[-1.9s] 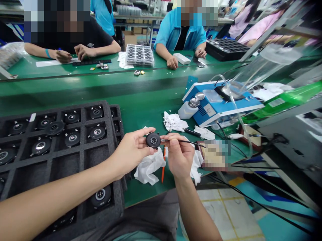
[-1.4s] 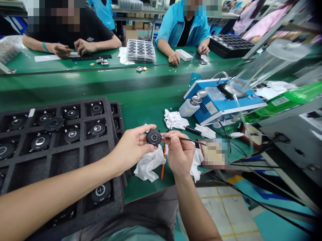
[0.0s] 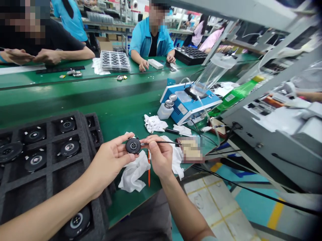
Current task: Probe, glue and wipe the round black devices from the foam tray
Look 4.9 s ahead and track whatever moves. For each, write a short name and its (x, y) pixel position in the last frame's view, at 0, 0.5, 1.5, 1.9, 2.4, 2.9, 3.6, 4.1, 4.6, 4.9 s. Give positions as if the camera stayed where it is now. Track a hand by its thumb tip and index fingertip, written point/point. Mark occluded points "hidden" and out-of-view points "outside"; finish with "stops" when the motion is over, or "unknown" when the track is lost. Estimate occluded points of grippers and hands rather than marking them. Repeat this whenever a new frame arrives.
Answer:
black probe cable: (149, 143) (174, 166) (164, 158) stops
glue syringe with black tip: (150, 154) (150, 154) (165, 127) (172, 108) (165, 122) (162, 126) (162, 128) (169, 124) (168, 127) (168, 127)
right hand: (151, 143)/(146, 143) (175, 168)/(168, 166) (166, 128)/(163, 125) (179, 104)/(174, 102) (200, 100)/(189, 126) (204, 106)/(180, 132) (198, 107)/(177, 135) (201, 107)/(187, 127) (188, 108)/(184, 128) (199, 107)/(184, 128)

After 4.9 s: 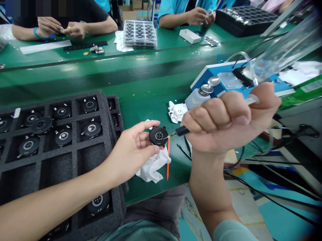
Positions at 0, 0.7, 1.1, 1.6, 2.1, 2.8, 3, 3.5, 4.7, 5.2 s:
round black device: (158, 136) (159, 136) (159, 137) (160, 137) (160, 137) (23, 100) outside (76, 153) (74, 142) (74, 142)
round black device: (42, 124) (42, 124) (42, 124) (42, 124) (42, 124) (42, 124) (42, 124) (42, 124) hidden (137, 142)
glue syringe with black tip: (212, 117) (213, 116) (214, 114) (225, 107) (235, 102) (177, 130) (170, 132) stops
white wiping cloth: (188, 143) (188, 143) (188, 143) (188, 143) (188, 143) (188, 143) (188, 143) (188, 143) (188, 143) (212, 161)
left hand: (164, 150)/(161, 124) (165, 150)/(161, 124) (167, 150)/(162, 124) (167, 152)/(162, 126) (168, 152)/(161, 127) (40, 153)/(41, 91) (0, 187)/(3, 143) (73, 174)/(73, 143) unknown
right hand: (312, 86)/(241, 122) (293, 85)/(238, 121) (275, 89)/(237, 121) (312, 67)/(257, 114) outside/(268, 107) (171, 132)/(168, 128) (161, 150)/(161, 141) (144, 161)/(147, 146) (201, 172)/(197, 165) (208, 156)/(206, 150)

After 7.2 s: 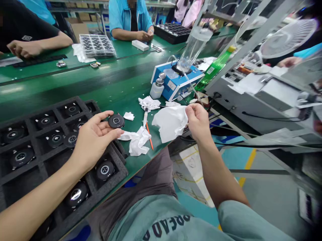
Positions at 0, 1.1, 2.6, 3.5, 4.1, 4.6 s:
white wiping cloth: (171, 122) (163, 133) (164, 131) (169, 135) stops
right hand: (185, 107)/(185, 112) (170, 140)/(173, 145) (170, 141)/(170, 141) (168, 122)/(166, 116) (163, 125)/(158, 119) (169, 123)/(172, 126)

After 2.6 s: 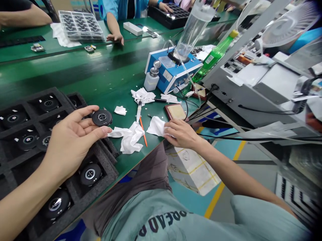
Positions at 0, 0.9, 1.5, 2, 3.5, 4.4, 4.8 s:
white wiping cloth: (158, 127) (164, 130) (163, 132) (164, 130) (150, 132) (150, 134) (149, 131)
right hand: (164, 138)/(164, 137) (163, 116)/(160, 111) (157, 120)/(151, 113) (163, 119)/(167, 122) (163, 122)/(160, 122) (144, 139)/(141, 140) (147, 141)/(147, 143)

